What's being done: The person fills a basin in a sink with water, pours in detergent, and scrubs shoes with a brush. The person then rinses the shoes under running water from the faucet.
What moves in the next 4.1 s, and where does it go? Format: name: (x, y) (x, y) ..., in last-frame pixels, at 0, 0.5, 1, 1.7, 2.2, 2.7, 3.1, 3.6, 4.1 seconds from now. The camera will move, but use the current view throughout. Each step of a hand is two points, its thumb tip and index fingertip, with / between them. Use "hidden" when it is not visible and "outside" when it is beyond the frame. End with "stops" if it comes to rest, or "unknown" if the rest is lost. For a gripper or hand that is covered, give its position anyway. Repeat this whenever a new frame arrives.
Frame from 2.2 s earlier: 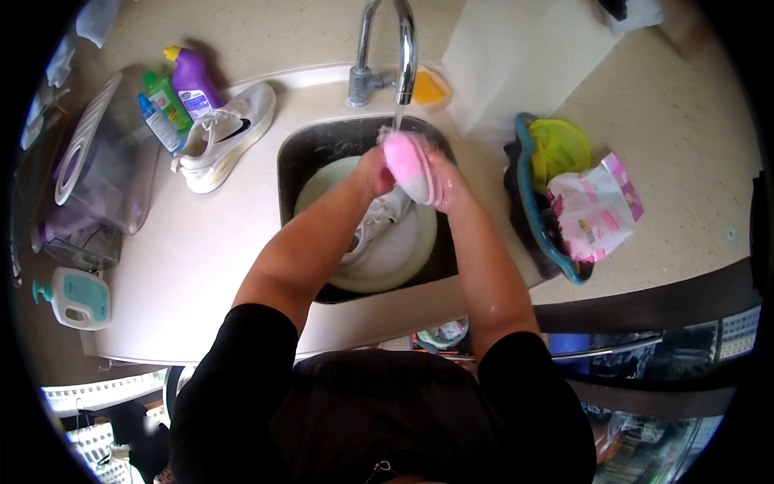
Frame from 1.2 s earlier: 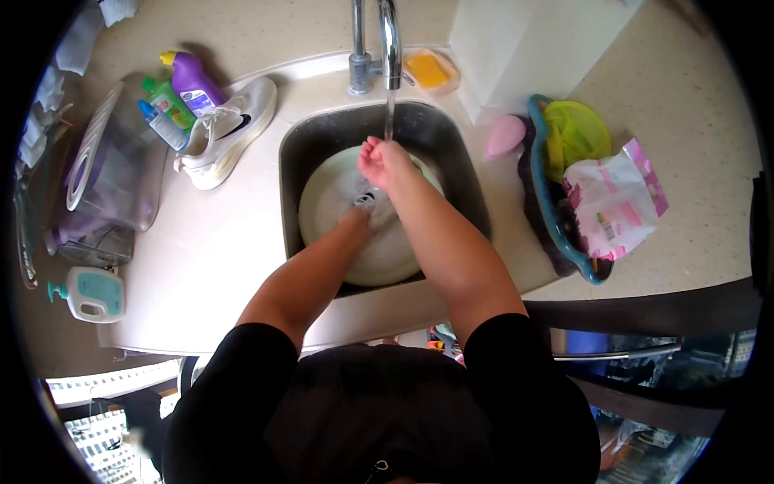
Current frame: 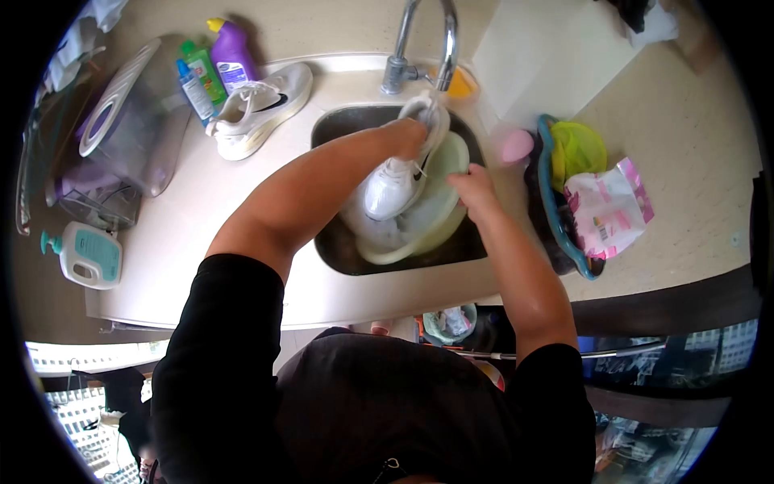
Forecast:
white sneaker with black swoosh: (402, 163) (378, 170) (394, 176) (410, 197) stops
white sneaker with black swoosh: (260, 110) (260, 110) (260, 110) (260, 110) (260, 110) (263, 107) (302, 104) (373, 192) (373, 192)
pale green plastic basin: (405, 200) (445, 158) (390, 200) stops
left hand: (414, 157)/(414, 144) (396, 148)/(381, 136) (417, 173)/(404, 162) (415, 113)/(433, 118) (418, 138)/(422, 144) (260, 91)/(247, 107) (299, 85)/(289, 83) (278, 129)/(257, 113) (326, 105)/(309, 86)
right hand: (448, 177)/(449, 171) (434, 171)/(440, 164) (433, 139)/(429, 134) (406, 104)/(400, 109) (410, 127)/(398, 135) (398, 151)/(397, 147) (427, 132)/(425, 127) (409, 134)/(405, 127) (403, 136)/(399, 129)

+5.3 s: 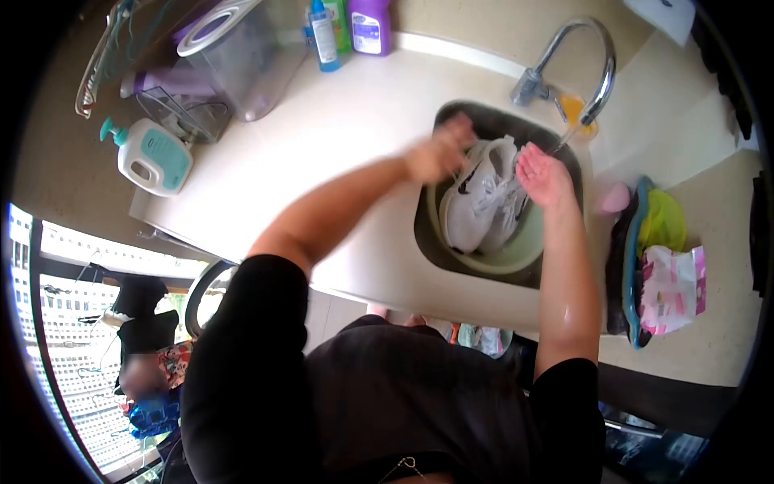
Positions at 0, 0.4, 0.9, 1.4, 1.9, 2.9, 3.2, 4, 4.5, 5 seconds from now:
white sneaker with black swoosh: (476, 194) (476, 194) (476, 194) (476, 194) (476, 194) (475, 198) (468, 207) (473, 203) (491, 178) (498, 170)
chrome gooseneck faucet: (608, 70) (608, 70) (608, 70) (608, 70) (608, 70) (608, 70) (602, 100) (578, 68) stops
left hand: (459, 160)/(468, 134) (431, 160)/(415, 127) (326, 221)/(311, 174) (398, 306)/(425, 250) (576, 298)/(584, 281) (520, 162)/(516, 161) (487, 183)/(487, 181) (486, 178)/(488, 169) (525, 148)/(526, 138) (518, 152)/(516, 144)
right hand: (533, 154)/(528, 144) (532, 164)/(526, 156) (536, 178)/(530, 174) (603, 218)/(596, 212) (579, 197)/(572, 191) (559, 143)/(556, 137) (575, 136)/(576, 111) (497, 122)/(489, 118) (500, 215)/(491, 220) (524, 205)/(508, 207)

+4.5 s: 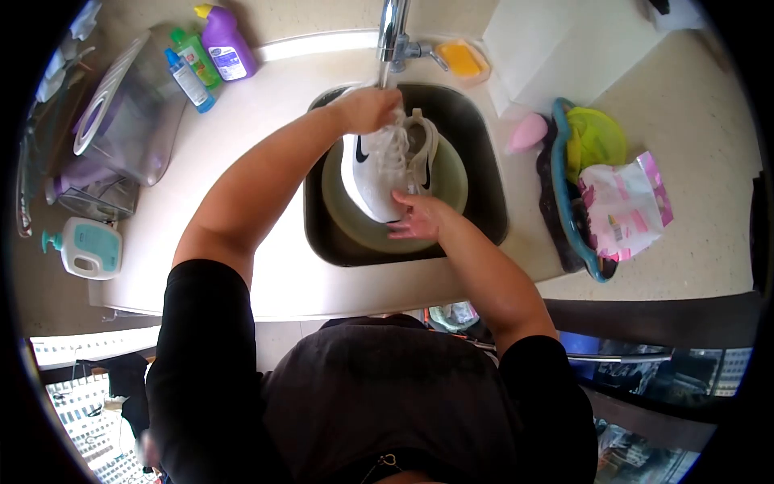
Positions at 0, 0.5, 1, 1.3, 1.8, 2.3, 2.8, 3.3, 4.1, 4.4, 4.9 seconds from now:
white sneaker with black swoosh: (375, 157) (376, 148) (383, 152) (386, 135) (372, 124) (387, 146) (384, 165) (353, 156) (363, 139) (380, 154) (360, 151)
left hand: (393, 116)/(391, 105) (384, 123)/(384, 115) (405, 138)/(391, 139) (405, 107)/(392, 107) (405, 110)/(394, 105) (399, 128)/(398, 127) (389, 129)/(389, 125) (376, 151)/(383, 144) (355, 105)/(373, 104) (361, 106)/(383, 108) (336, 103)/(366, 106)
right hand: (393, 193)/(392, 198) (412, 174)/(402, 181) (438, 170)/(416, 178) (430, 160)/(401, 164) (408, 167)/(384, 164) (403, 177)/(384, 174) (412, 203)/(397, 203) (357, 233)/(342, 201) (342, 106)/(339, 94) (372, 101)/(375, 91) (413, 110)/(420, 94)

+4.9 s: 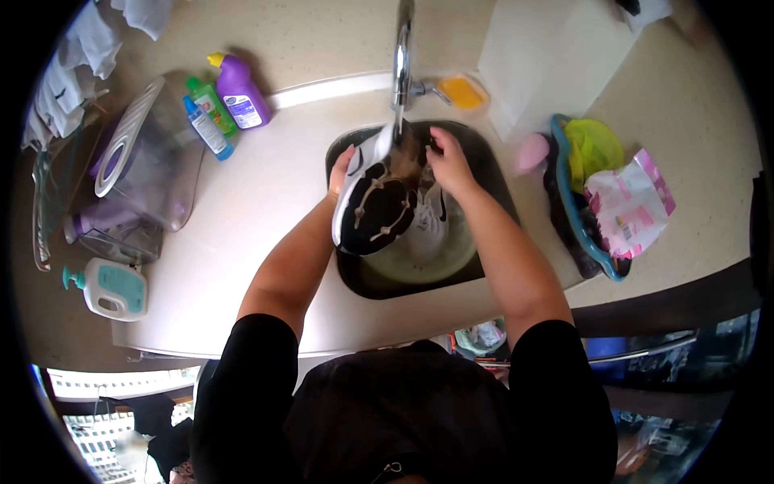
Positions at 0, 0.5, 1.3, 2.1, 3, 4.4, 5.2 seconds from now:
white sneaker with black swoosh: (381, 190) (393, 194) (383, 217) (389, 232) (389, 227) (399, 168) (422, 169)
left hand: (354, 146)/(382, 146) (408, 165)/(403, 160) (404, 199)/(392, 196) (413, 215)/(404, 215) (396, 223)/(395, 207) (406, 157)/(409, 151) (408, 166)/(425, 158)
right hand: (425, 147)/(430, 130) (375, 128)/(373, 134) (388, 156)/(396, 147) (379, 139)/(388, 153) (380, 124)/(372, 123) (475, 183)/(469, 180) (540, 177)/(512, 161)

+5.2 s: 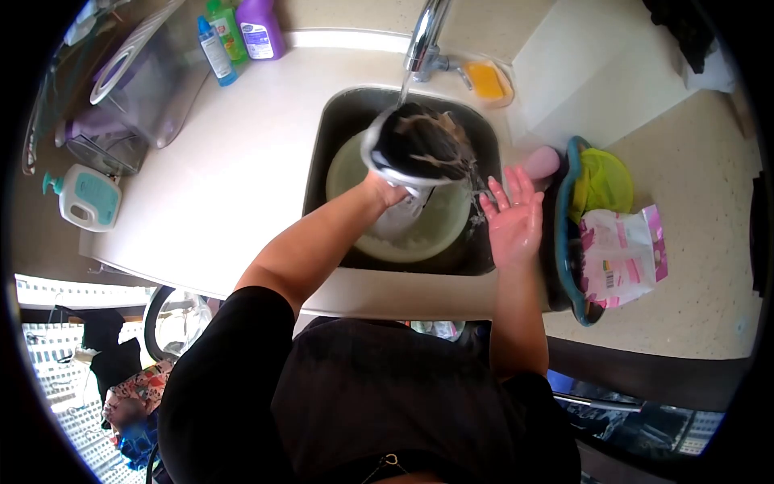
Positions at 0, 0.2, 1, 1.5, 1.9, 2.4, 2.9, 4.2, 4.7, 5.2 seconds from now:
white sneaker with black swoosh: (405, 212) (405, 212) (395, 179) (368, 150) (355, 160) (363, 147) (368, 174) (368, 117) (357, 105) (378, 144)
white sneaker with black swoosh: (418, 145) (407, 145) (314, 116) (272, 109) stops
pale green plastic basin: (399, 194) (399, 194) (399, 194) (399, 194) (399, 194) (399, 194) (399, 194) (401, 188) (464, 146) (391, 183)
left hand: (404, 138)/(425, 135) (418, 151)/(430, 156) (308, 62)/(301, 66) (346, 157)/(351, 132) (355, 160)/(350, 127) (348, 172)/(341, 138) (334, 144)/(327, 116) (351, 169)/(337, 79) (346, 159)/(327, 70) (374, 153)/(355, 121)
right hand: (541, 194)/(516, 167) (503, 191)/(499, 176) (390, 165)/(406, 160) (368, 138)/(384, 142) (368, 141)/(382, 143) (370, 129)/(386, 134) (412, 130)/(399, 135) (456, 178)/(457, 170) (482, 168)/(496, 155) (457, 170)/(468, 159)

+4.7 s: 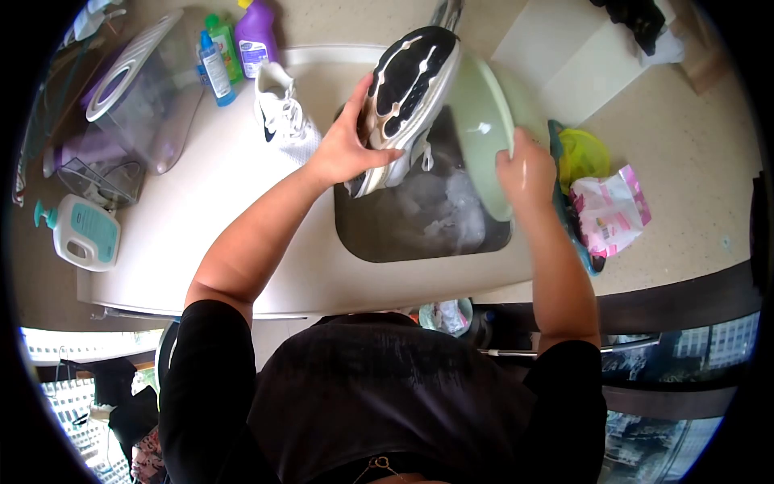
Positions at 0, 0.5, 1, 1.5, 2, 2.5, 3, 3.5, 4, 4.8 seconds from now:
white sneaker with black swoosh: (403, 106) (397, 146) (411, 201) (411, 201) (416, 187) (406, 161) (426, 127) (403, 151) (422, 168) (404, 165)
pale green plastic basin: (490, 136) (405, 183) (423, 188) stops
left hand: (400, 153)/(370, 77) (404, 151)/(373, 127) (388, 126)/(399, 125) (420, 150)/(413, 162) (425, 170)/(418, 185) (420, 128)/(410, 128) (420, 143)/(413, 113) (383, 149)/(402, 147) (388, 150)/(386, 148) (404, 138)/(395, 137)
right hand: (502, 152)/(509, 141) (461, 163)/(468, 152) (400, 109)/(393, 102) (420, 137)/(412, 139) (408, 114)/(394, 119) (421, 101)/(410, 102) (438, 96)/(437, 90) (428, 159)/(430, 141) (424, 128)/(419, 128) (409, 131)/(407, 125)

